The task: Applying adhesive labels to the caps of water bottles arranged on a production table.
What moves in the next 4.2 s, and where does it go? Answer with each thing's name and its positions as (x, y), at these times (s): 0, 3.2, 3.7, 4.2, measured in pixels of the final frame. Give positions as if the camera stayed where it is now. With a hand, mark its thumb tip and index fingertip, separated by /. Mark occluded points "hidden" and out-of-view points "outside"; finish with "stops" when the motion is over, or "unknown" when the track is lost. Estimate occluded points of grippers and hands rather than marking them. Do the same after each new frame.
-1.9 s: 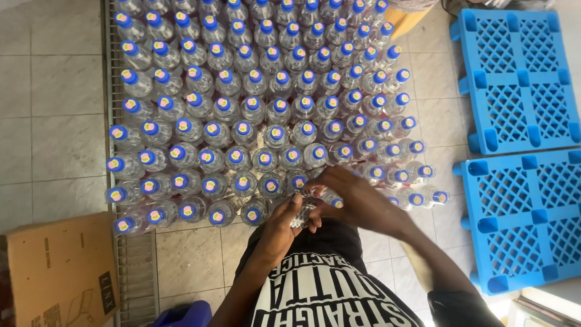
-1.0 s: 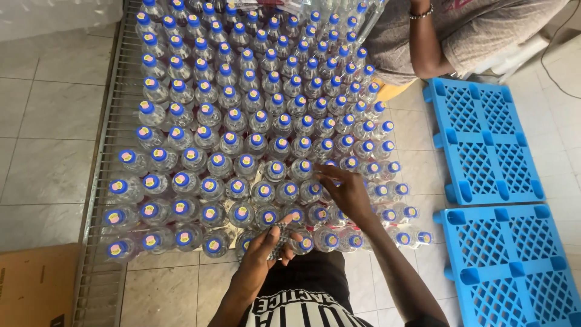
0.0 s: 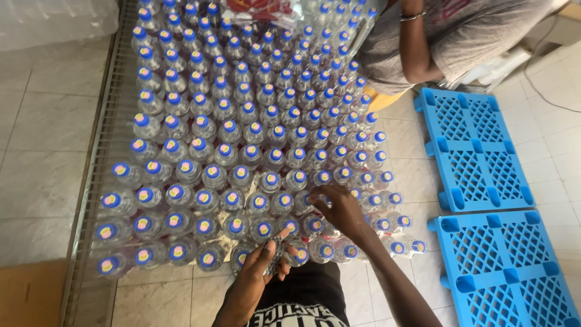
right hand: (310, 201)/(310, 196) (304, 206)/(299, 195) (257, 291)/(252, 269) (256, 271)/(256, 262)

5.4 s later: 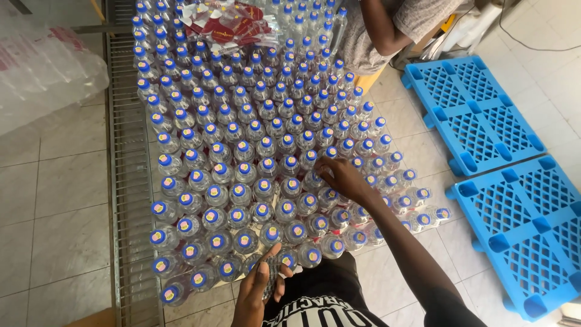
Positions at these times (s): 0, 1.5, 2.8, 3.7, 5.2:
bunch of clear printed cap labels: (271, 277) hidden (291, 268) (281, 276) (264, 251)
left hand: (264, 262)/(278, 244) (297, 248)/(313, 246) (292, 246)/(301, 235) (277, 260)/(289, 244) (261, 238)/(275, 229)
right hand: (318, 172)/(315, 168) (303, 255)/(296, 240) (350, 209)/(351, 204) (311, 195)/(310, 193) (408, 185)/(405, 177)

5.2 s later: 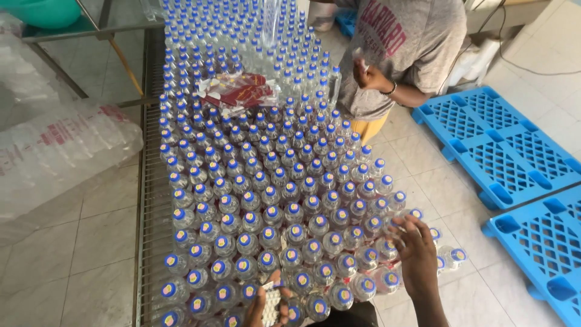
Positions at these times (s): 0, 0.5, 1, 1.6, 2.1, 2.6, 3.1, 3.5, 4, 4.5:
bunch of clear printed cap labels: (271, 304) (263, 296) (256, 287) (288, 320) (295, 321) (294, 315) (276, 317) outside (275, 326) outside
left hand: (266, 290)/(283, 280) (274, 289)/(290, 276) (242, 278)/(254, 265) (285, 294)/(303, 289) (289, 300)/(302, 295) (288, 299)/(304, 293) (267, 303)/(282, 289) (256, 316)/(272, 297) (265, 315)/(282, 296) (260, 315)/(278, 296)
right hand: (406, 227)/(404, 218) (310, 290)/(306, 279) (274, 304)/(273, 279) (286, 304)/(281, 292) (293, 305)/(288, 297) (297, 302)/(288, 296) (322, 239)/(319, 233) (286, 240)/(280, 236) (293, 260)/(292, 257) (300, 262)/(297, 256)

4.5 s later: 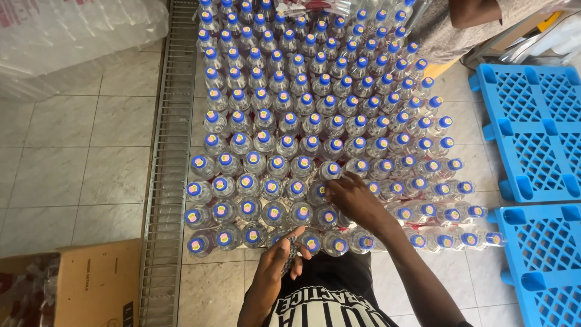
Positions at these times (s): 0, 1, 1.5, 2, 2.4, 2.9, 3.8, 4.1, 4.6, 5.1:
bunch of clear printed cap labels: (290, 255) (303, 263) (328, 272) (314, 245) (323, 248) (320, 248) (357, 271) (361, 287) (328, 271) (277, 281)
left hand: (286, 241)/(303, 227) (305, 270)/(323, 233) (334, 276)/(339, 231) (311, 228)/(330, 217) (321, 234)/(333, 223) (318, 234)/(335, 225) (357, 268)/(367, 258) (360, 279)/(368, 265) (319, 268)/(337, 253) (272, 268)/(289, 247)
right hand: (328, 201)/(328, 195) (335, 232)/(313, 210) (348, 264)/(323, 236) (355, 240)/(352, 234) (348, 246)/(347, 239) (358, 236)/(347, 234) (364, 291)/(374, 275) (355, 288)/(362, 272) (344, 264)/(344, 247) (327, 157)/(326, 148)

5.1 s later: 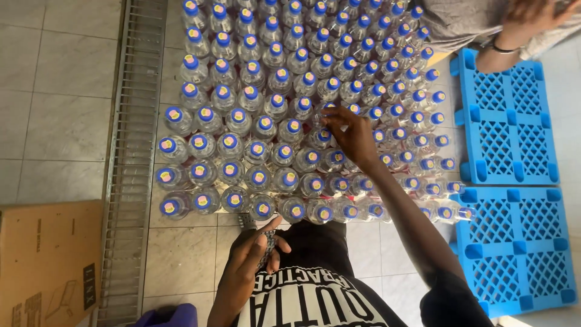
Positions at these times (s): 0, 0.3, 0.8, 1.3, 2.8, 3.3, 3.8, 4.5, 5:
bunch of clear printed cap labels: (267, 248) (271, 242) (276, 241) (272, 238) (309, 217) (284, 223) (259, 232) (256, 236) (258, 225)
left hand: (264, 235)/(279, 214) (270, 229)/(284, 209) (274, 230)/(288, 213) (270, 225)/(286, 208) (309, 204)/(326, 198) (281, 211)/(299, 194) (252, 219)/(273, 199) (253, 219)/(275, 202) (249, 209)/(268, 187)
right hand: (324, 122)/(324, 113) (330, 136)/(329, 126) (327, 141)/(329, 135) (324, 140)/(317, 128) (312, 215)/(306, 196) (318, 187)/(312, 175) (290, 110)/(283, 102) (297, 130)/(297, 125) (294, 157)/(291, 133)

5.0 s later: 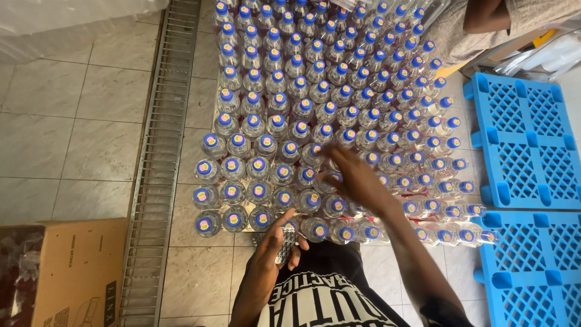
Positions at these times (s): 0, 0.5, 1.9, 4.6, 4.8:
bunch of clear printed cap labels: (286, 244) (314, 245) (297, 247) (176, 140) (182, 93)
left hand: (280, 229)/(294, 209) (315, 236)/(333, 232) (289, 239)/(307, 226) (186, 134)/(182, 149) (193, 78)/(202, 104)
right hand: (319, 182)/(315, 160) (317, 244)/(312, 224) (314, 184)/(316, 175) (300, 119)/(305, 125) (317, 112)/(323, 113)

